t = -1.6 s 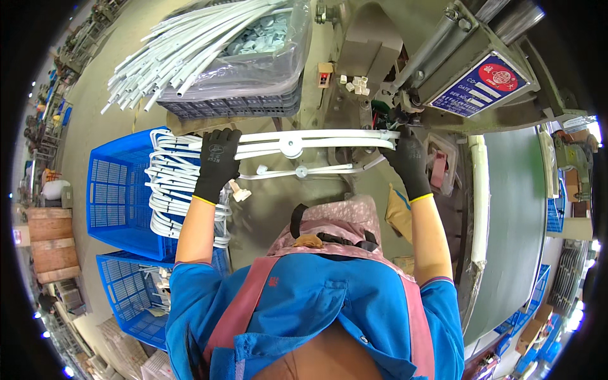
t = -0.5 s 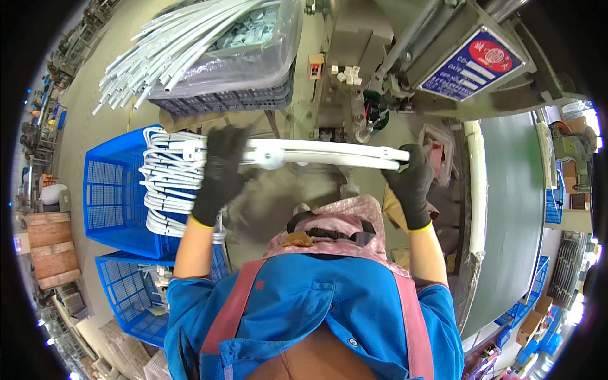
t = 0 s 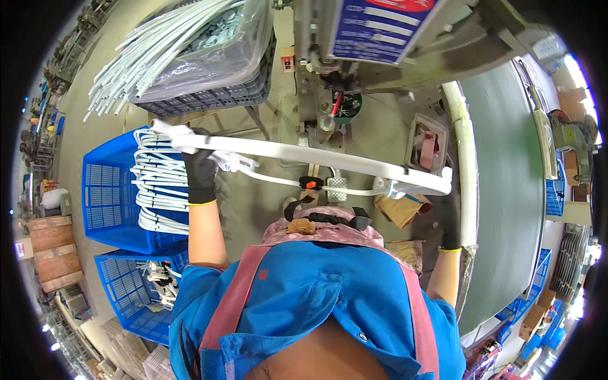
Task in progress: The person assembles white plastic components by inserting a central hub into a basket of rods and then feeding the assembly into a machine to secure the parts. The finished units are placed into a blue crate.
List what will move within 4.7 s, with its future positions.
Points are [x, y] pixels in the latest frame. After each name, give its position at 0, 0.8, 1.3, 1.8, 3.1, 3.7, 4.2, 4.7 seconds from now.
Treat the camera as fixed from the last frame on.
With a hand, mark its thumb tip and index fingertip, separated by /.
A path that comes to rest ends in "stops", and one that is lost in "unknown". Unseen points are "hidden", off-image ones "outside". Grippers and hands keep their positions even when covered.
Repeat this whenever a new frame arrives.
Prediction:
white folding tube frame with round hubs: [304, 163] [348, 182] [376, 163] [373, 167] [364, 169] [390, 172] [393, 165] [386, 166]
long white rod: hidden hidden hidden hidden [154, 67] [272, 195] [384, 169] [400, 147]
left hand: [214, 144]/[203, 135] [282, 145]/[285, 142] [323, 101]/[327, 100] [334, 102]/[335, 111] [111, 114]/[110, 105] [216, 287]/[211, 276] [275, 195]/[271, 176] [314, 151]/[314, 138]
right hand: [426, 187]/[432, 170] [383, 203]/[386, 190] [402, 191]/[409, 186] [392, 208]/[404, 196] [392, 201]/[399, 187] [421, 192]/[425, 160] [460, 164]/[472, 154] [461, 165]/[456, 162]

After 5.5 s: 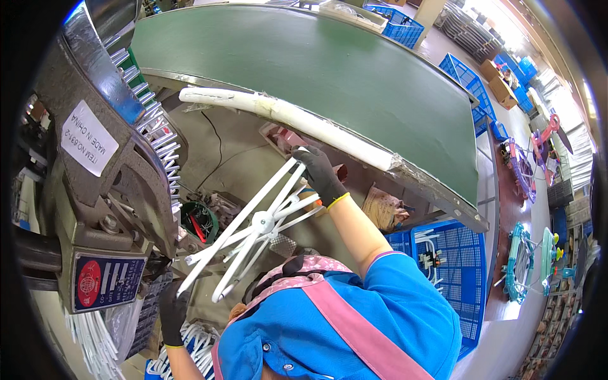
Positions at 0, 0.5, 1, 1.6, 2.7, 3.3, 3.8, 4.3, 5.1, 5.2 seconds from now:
white folding tube frame with round hubs: [263, 226] [265, 231] [240, 242] [241, 246] [249, 233] [246, 230] [241, 258] [280, 231] hidden hidden
long white rod: [239, 218] [254, 214] [234, 222] [236, 221] [236, 221] [238, 218] [237, 251] [287, 232] hidden hidden
left hand: [189, 293]/[182, 282] [206, 277]/[195, 267] [196, 263]/[181, 248] [193, 255]/[183, 240] [180, 271]/[170, 249] [181, 269]/[170, 253] [191, 301]/[173, 277] [276, 308]/[268, 288] [320, 373]/[325, 370] [340, 379]/[344, 377]
right hand: [296, 152]/[292, 150] [254, 202]/[252, 180] [227, 234]/[218, 227] [229, 226]/[227, 221] [290, 206]/[269, 195] [284, 208]/[268, 195] [287, 229]/[269, 218] [288, 224]/[279, 224] [319, 224]/[307, 223] [316, 245]/[304, 245]

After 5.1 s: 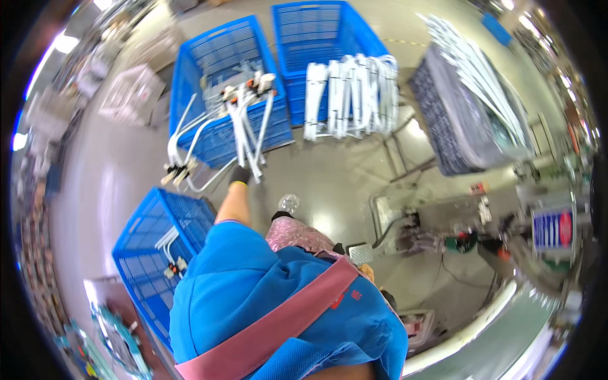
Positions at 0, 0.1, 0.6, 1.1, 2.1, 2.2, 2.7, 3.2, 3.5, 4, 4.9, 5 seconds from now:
white tube frame with black and orange joints: [255, 119] [255, 119] [235, 104] [242, 95] [251, 89] [255, 105] [242, 109] [239, 84] [263, 48] [434, 200] [437, 184] [438, 183]
white U-shaped tube with end brackets: hidden hidden hidden hidden hidden hidden [302, 86] [357, 71] [363, 145] [378, 256] [424, 218] [417, 198]
left hand: [248, 165]/[244, 170] [223, 170]/[220, 174] [240, 117]/[240, 111] [242, 115]/[236, 116] [235, 118]/[230, 125] [242, 128]/[238, 134] [226, 143]/[225, 150] [206, 147]/[205, 146] [207, 113]/[206, 112] [358, 174]/[363, 171] [470, 123]/[472, 123] [466, 125]/[474, 129]
right hand: [373, 299]/[381, 291] [366, 285]/[373, 277] [317, 204]/[324, 203] [328, 165]/[331, 164] [240, 120]/[233, 113] [257, 99]/[255, 94] [305, 78]/[309, 87] [369, 101]/[370, 101] [401, 193]/[406, 199] [411, 294]/[416, 306] [421, 246]/[423, 243] [422, 244]/[423, 240]

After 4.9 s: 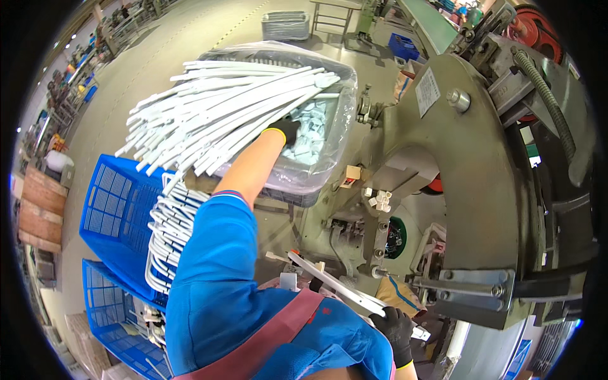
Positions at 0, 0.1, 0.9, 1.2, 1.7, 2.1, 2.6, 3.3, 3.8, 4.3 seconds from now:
white tube frame with black and orange joints: [334, 282] [335, 281] [331, 276] [345, 280] [376, 305] [382, 316] [380, 318] [371, 296] [365, 261] [361, 261]
white U-shaped tube with end brackets: [356, 299] [335, 293] [335, 294] [344, 299] [370, 321] [376, 333] [371, 336] [364, 317] [368, 280] [364, 281]
round white plastic hub disc: hidden hidden hidden hidden [401, 279] [399, 276] [391, 270] [388, 275] stops
left hand: [292, 136]/[295, 129] [292, 139]/[302, 125] [289, 147]/[300, 137] [308, 134]/[312, 115] [398, 276]/[401, 265] [395, 270]/[392, 263] [384, 270]/[383, 255] [361, 271]/[362, 243] [321, 264]/[316, 255] [322, 264]/[316, 259]
right hand: [377, 322]/[376, 321] [376, 322]/[374, 320] [369, 317]/[368, 311] [385, 316]/[380, 309] [414, 323]/[410, 320] [419, 328]/[414, 325] [413, 331]/[408, 326] [413, 312]/[406, 310] [417, 278]/[412, 272] [413, 274]/[410, 269]

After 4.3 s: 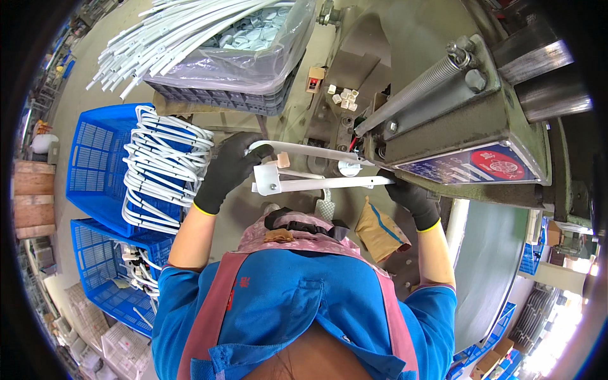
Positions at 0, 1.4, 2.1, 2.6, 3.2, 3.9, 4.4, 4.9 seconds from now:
white tube frame with black and orange joints: [318, 152] [317, 155] [324, 156] [322, 149] [330, 156] [345, 163] [333, 160] [335, 158]
white U-shaped tube with end brackets: [328, 183] [345, 148] [356, 158] [352, 154] [342, 155] stops
round white plastic hub disc: hidden hidden hidden [293, 195] [319, 182] [344, 169] [351, 164] [352, 164]
left hand: [269, 149]/[266, 147] [267, 146]/[267, 138] [269, 143]/[271, 136] [302, 185]/[312, 172] [300, 243]/[314, 227] [348, 181]/[361, 153] [325, 164]/[334, 128] [320, 158]/[336, 132]
right hand: [386, 180]/[381, 171] [372, 172]/[375, 158] [361, 209]/[368, 180] [357, 206]/[367, 180] [356, 200]/[366, 176] [359, 199]/[365, 175] [380, 212]/[388, 211] [386, 206]/[392, 208]

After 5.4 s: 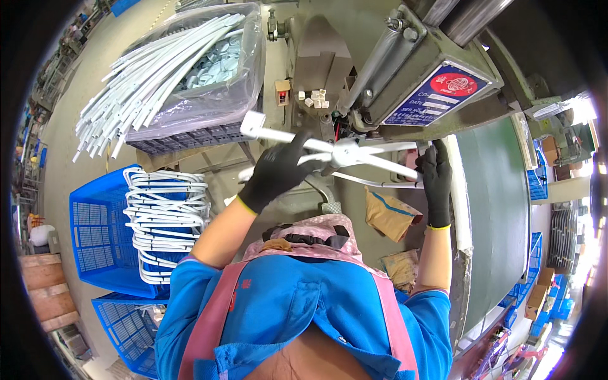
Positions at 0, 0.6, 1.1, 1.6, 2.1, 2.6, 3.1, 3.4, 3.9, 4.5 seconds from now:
white tube frame with black and orange joints: [328, 157] [288, 194] [291, 193] [276, 214] [252, 217] [286, 193] [265, 203] [262, 201] [275, 200] [280, 198]
white U-shaped tube with end brackets: [337, 152] [292, 209] [282, 206] [283, 207] [251, 206] [286, 204] [281, 198] [281, 196] [284, 201] [286, 210]
round white plastic hub disc: [346, 153] [269, 216] [271, 208] [285, 207] [269, 203] [268, 204] [266, 197] [267, 194] [271, 200] [266, 206]
long white rod: hidden hidden hidden [172, 86] [191, 92] [236, 153] [297, 168] [291, 179] [290, 184] [275, 162]
left hand: [318, 166]/[309, 135] [257, 235]/[239, 220] [254, 228]/[236, 211] [173, 106]/[172, 94] [202, 155]/[204, 142] [217, 140]/[219, 127] [181, 192]/[192, 187] [178, 193]/[182, 182] [179, 192]/[188, 182] [246, 178]/[236, 158]
right hand: [428, 150]/[426, 144] [346, 147]/[346, 149] [351, 144]/[347, 151] [376, 154]/[369, 151] [291, 188]/[287, 162] [328, 205]/[317, 185] [393, 194]/[392, 187] [393, 193]/[391, 182] [379, 189]/[377, 188] [345, 163]/[346, 150]

